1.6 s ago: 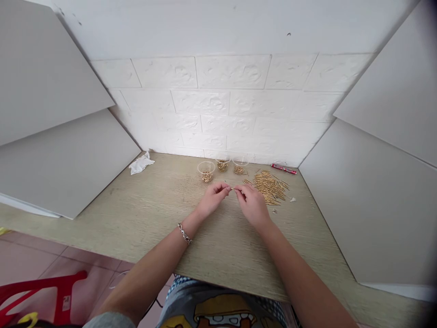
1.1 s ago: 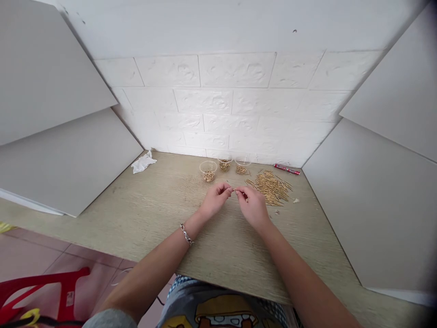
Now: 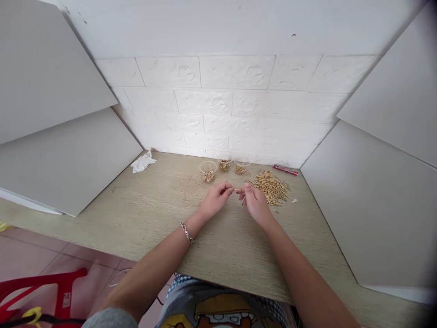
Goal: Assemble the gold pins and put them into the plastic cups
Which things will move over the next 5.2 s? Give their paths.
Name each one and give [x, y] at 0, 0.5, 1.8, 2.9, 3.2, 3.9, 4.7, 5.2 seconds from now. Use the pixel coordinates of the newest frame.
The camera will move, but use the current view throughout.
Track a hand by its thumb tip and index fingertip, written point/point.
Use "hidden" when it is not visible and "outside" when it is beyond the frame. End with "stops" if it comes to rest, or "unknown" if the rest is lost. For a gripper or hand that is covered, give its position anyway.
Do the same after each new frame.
thin gold pin: hidden hidden hidden hidden hidden hidden [231, 189] [246, 183]
left hand: [233, 189]/[233, 193] [226, 192]/[228, 192] [230, 193]/[225, 195] [216, 177]/[217, 181] [216, 177]/[216, 180] [222, 180]/[223, 183] [230, 188]/[231, 189] [225, 195]/[227, 195]
right hand: [244, 184]/[237, 196] [240, 192]/[236, 190] [233, 197]/[231, 193] [223, 206]/[222, 206] [229, 202]/[228, 199] [231, 195]/[230, 199] [234, 191]/[231, 191] [248, 184]/[245, 183]

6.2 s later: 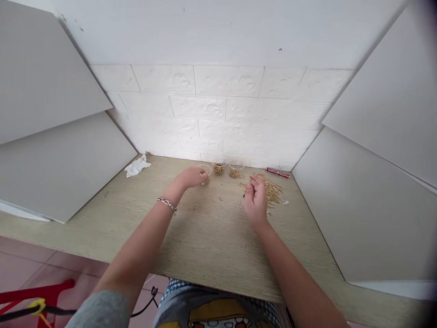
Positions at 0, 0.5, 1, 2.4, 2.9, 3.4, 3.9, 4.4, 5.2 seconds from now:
thin gold pin: [251, 177] [246, 178] [242, 184] [228, 192] [227, 194] [229, 193] [228, 195] [233, 195] [239, 191]
left hand: [205, 176]/[204, 181] [209, 180]/[203, 185] [207, 174]/[204, 178] [226, 191]/[227, 186] [227, 193]/[227, 187] [228, 196]/[231, 188] [228, 193]/[230, 193] [206, 167]/[203, 171] [217, 168]/[217, 165]
right hand: [249, 186]/[249, 177] [247, 187]/[246, 178] [242, 188]/[243, 179] [231, 195]/[234, 186] [228, 195]/[233, 188] [228, 196]/[232, 189] [229, 196]/[233, 189] [235, 193]/[238, 184] [242, 191]/[240, 183]

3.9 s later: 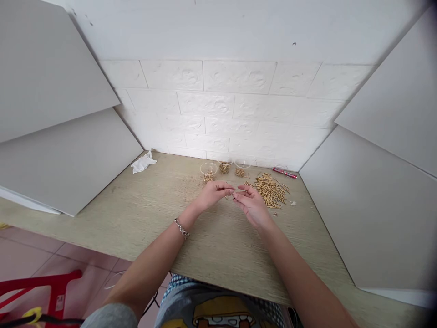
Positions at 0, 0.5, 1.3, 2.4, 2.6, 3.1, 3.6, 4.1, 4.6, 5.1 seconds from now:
thin gold pin: [234, 193] [240, 194] [246, 189] [246, 185] [246, 182] [245, 187] [237, 190] [236, 191] [240, 189] [240, 190]
tiny gold pin cap: hidden hidden hidden [237, 159] [243, 180] [234, 189] [232, 191] [234, 191] [238, 189] [238, 190]
left hand: [234, 192]/[237, 192] [212, 164]/[209, 169] [222, 166]/[223, 163] [239, 158]/[239, 160] [246, 177]/[247, 178] [234, 190]/[238, 179] [232, 190]/[238, 179] [234, 191]/[240, 186] [238, 191]/[240, 188] [238, 194]/[242, 188]
right hand: [235, 194]/[239, 188] [241, 192]/[245, 183] [249, 190]/[247, 182] [245, 187]/[244, 180] [247, 187]/[246, 182] [249, 186]/[247, 183] [238, 191]/[236, 190] [236, 192]/[234, 193] [241, 188]/[240, 192] [240, 189]/[238, 193]

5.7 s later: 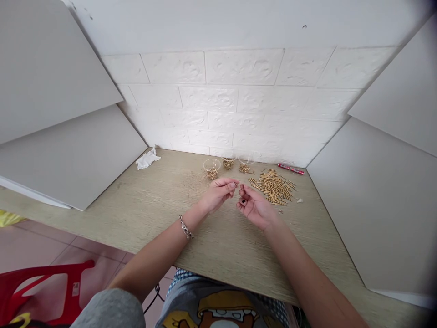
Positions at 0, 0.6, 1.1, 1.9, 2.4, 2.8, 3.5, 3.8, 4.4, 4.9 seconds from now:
tiny gold pin cap: [237, 184] [233, 187] [233, 188] [232, 189] [231, 191] hidden hidden hidden [228, 196] [229, 198]
left hand: [237, 185]/[238, 185] [232, 187]/[234, 189] [232, 189]/[235, 190] [231, 191]/[232, 189] [228, 191]/[228, 189] [227, 193]/[230, 187] [224, 195]/[226, 190] [223, 196]/[226, 192] [228, 198]/[227, 193] [227, 199]/[229, 200]

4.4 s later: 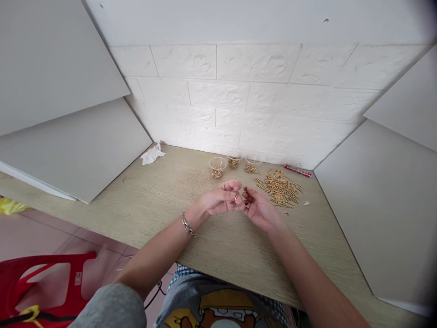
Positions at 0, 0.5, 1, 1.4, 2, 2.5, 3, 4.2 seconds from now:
tiny gold pin cap: [236, 195] [237, 197] [239, 199] hidden hidden hidden [240, 194] [246, 189]
left hand: [236, 197]/[234, 192] [236, 198]/[236, 199] [237, 198]/[240, 199] [239, 199]/[240, 198] [240, 201]/[245, 197] [240, 196]/[241, 197] [238, 195]/[239, 197] [246, 190]/[249, 188]
right hand: [246, 188]/[245, 190] [246, 189]/[244, 189] [245, 189]/[243, 190] [245, 189]/[242, 191] [246, 189]/[244, 191] [245, 189]/[243, 190] [245, 189]/[243, 190] [255, 186]/[255, 184]

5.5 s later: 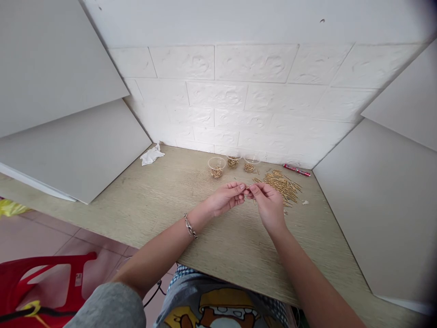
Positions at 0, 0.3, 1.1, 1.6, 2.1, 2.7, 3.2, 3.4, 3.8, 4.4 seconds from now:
thin gold pin: [248, 188] [248, 188] [248, 197] [247, 190] [247, 188] [247, 189] [245, 191] [245, 191] [242, 190] [249, 187]
left hand: [246, 187]/[247, 192] [247, 187]/[248, 193] [245, 193]/[242, 206] [245, 191]/[247, 192] [245, 186]/[246, 190] [247, 186]/[245, 192] [248, 188]/[243, 195] [248, 189]/[242, 196] [244, 189]/[240, 195] [244, 184]/[241, 191]
right hand: [251, 186]/[248, 187] [252, 185]/[250, 188] [254, 188]/[254, 205] [251, 189]/[250, 189] [252, 188]/[249, 187] [249, 190]/[247, 189] [249, 190]/[246, 192] [248, 190]/[246, 192] [246, 192]/[243, 193] [251, 187]/[249, 190]

